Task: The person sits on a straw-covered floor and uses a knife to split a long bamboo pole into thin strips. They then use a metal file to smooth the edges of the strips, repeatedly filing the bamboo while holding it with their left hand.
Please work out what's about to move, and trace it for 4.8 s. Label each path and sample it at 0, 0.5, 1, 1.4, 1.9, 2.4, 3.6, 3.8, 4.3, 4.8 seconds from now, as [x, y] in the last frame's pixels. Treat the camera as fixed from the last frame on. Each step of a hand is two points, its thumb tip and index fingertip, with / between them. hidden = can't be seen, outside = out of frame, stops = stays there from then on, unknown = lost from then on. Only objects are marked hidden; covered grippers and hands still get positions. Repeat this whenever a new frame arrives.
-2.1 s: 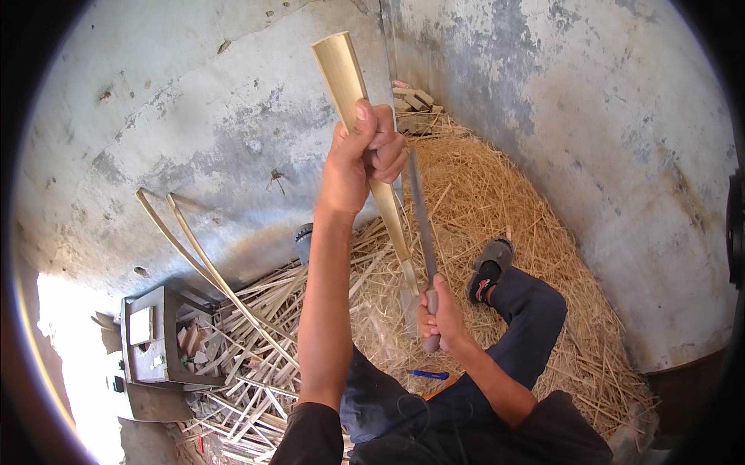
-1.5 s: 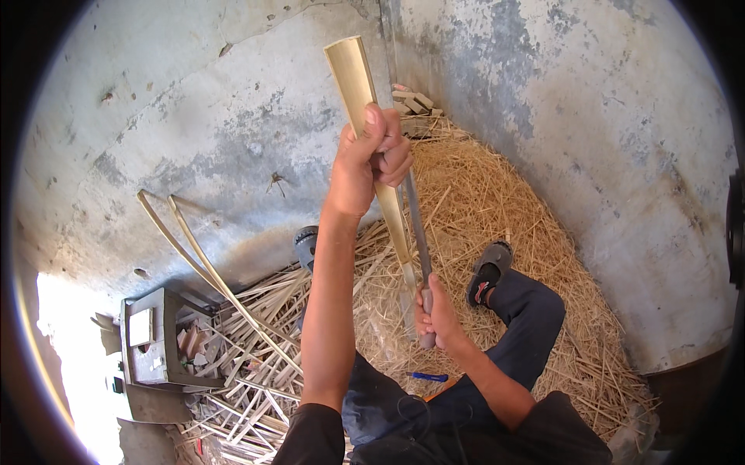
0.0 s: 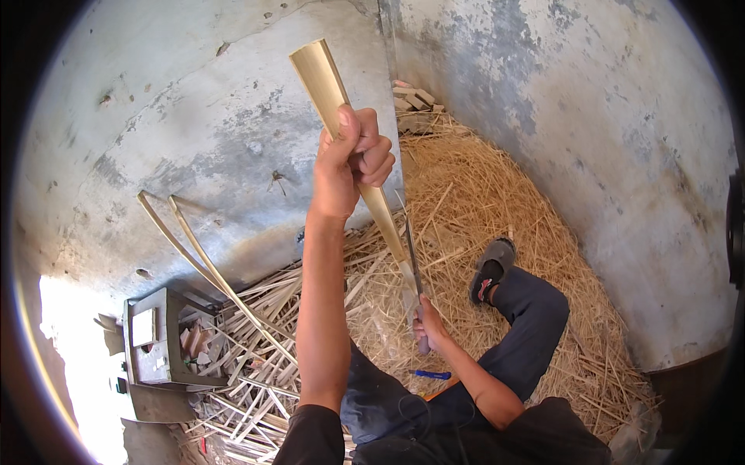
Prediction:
long split bamboo strip: [372, 195] [359, 202] [356, 205] [358, 209] [349, 208] hidden [307, 224] [306, 224] [318, 219] [325, 223]
long metal knife with brown handle: [417, 282] [417, 286] [414, 281] [425, 311] [424, 316] [423, 319] [423, 326] stops
left hand: [334, 101]/[353, 151] [306, 118]/[333, 165] [302, 120]/[330, 165] [300, 123]/[328, 168] [288, 124]/[317, 167] unknown
right hand: [424, 295]/[418, 316] [422, 307]/[424, 324] [409, 315]/[413, 323] [423, 335]/[424, 338] [418, 336]/[420, 339] [422, 339]/[424, 343] [433, 374]/[435, 366] [435, 379]/[436, 370] [436, 385]/[438, 380] [430, 375]/[430, 372]

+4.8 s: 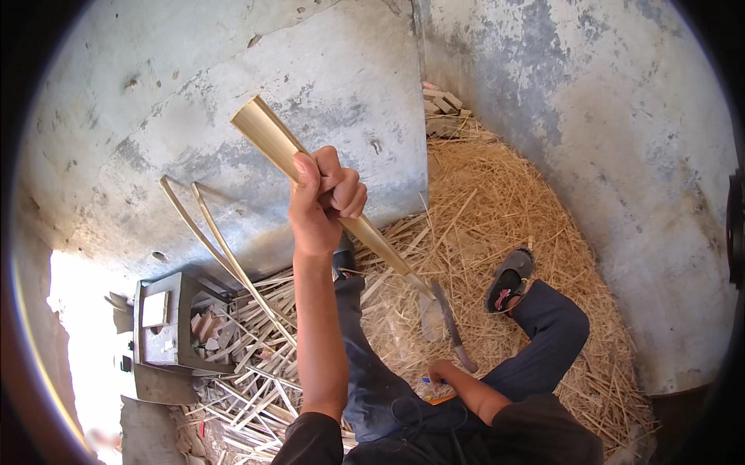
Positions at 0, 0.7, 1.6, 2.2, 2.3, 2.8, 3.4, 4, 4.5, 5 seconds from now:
long split bamboo strip: [353, 221] [316, 332] [415, 261] [437, 275] [434, 259] [419, 225] [417, 227] [421, 227] stops
blue utility knife: [431, 379] [490, 263] [528, 189] [506, 198] [506, 222] [420, 306] [413, 306] [421, 301] stops
left hand: [287, 156]/[323, 190] [113, 411]/[134, 412] [281, 366]/[295, 357] [410, 341]/[400, 326] [406, 338]/[401, 327] [409, 330]/[405, 315] [409, 317]/[400, 312] [408, 313]/[404, 314] [406, 316]/[397, 324] [403, 321]/[406, 330]
right hand: [438, 379]/[438, 376] [475, 275]/[472, 271] [502, 182]/[492, 188] [491, 197]/[480, 199] [508, 213]/[489, 209] [424, 319]/[424, 295] [417, 318]/[419, 300] [418, 312]/[425, 293] stops

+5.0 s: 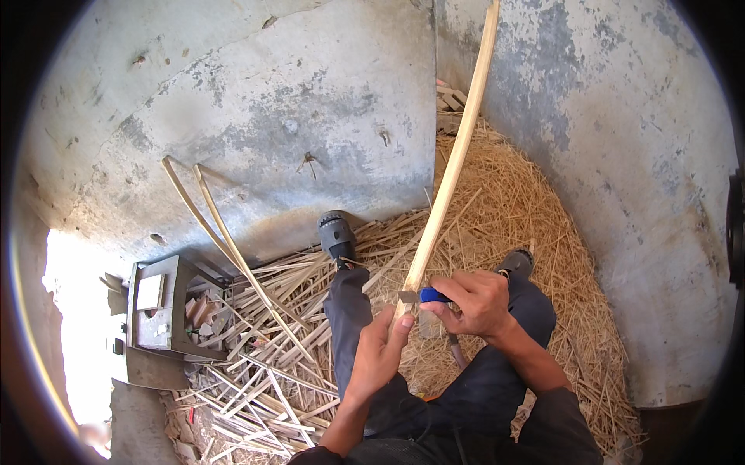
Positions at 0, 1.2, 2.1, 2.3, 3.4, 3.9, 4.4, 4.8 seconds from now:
long split bamboo strip: [433, 228] [438, 250] [434, 254] [434, 278] [382, 326] [399, 252] [426, 245] [426, 245]
blue utility knife: [435, 295] [474, 253] [463, 263] [492, 220] [483, 153] [446, 268] [429, 310] [429, 310]
left hand: [407, 317]/[409, 327] [405, 337]/[405, 349] [401, 332]/[408, 332] [394, 354]/[404, 359] [356, 397]/[371, 405] [380, 327]/[387, 326] [406, 323]/[401, 317] [408, 323]/[400, 323]
right hand: [423, 307]/[435, 287] [458, 255]/[470, 247] [450, 269]/[464, 254] [475, 226]/[485, 215] [476, 152]/[487, 154] [436, 276]/[443, 262] [421, 322]/[431, 303] [421, 322]/[431, 304]

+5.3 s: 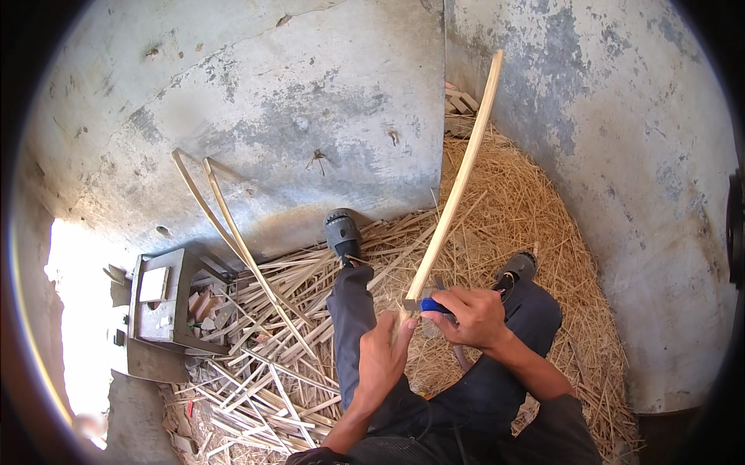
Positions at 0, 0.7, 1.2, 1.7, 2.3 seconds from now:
long split bamboo strip: [435, 246] [436, 268] [431, 297] [411, 311] [405, 247]
blue utility knife: [435, 306] [464, 271] [510, 212] [530, 153] [447, 290]
left hand: [411, 321]/[401, 323] [407, 344]/[394, 345] [389, 375]/[380, 376] [368, 392]/[363, 395] [391, 337]/[389, 338]
right hand: [425, 316]/[437, 300] [455, 279]/[466, 266] [499, 211]/[507, 208] [524, 149]/[528, 151] [440, 297]/[450, 280]

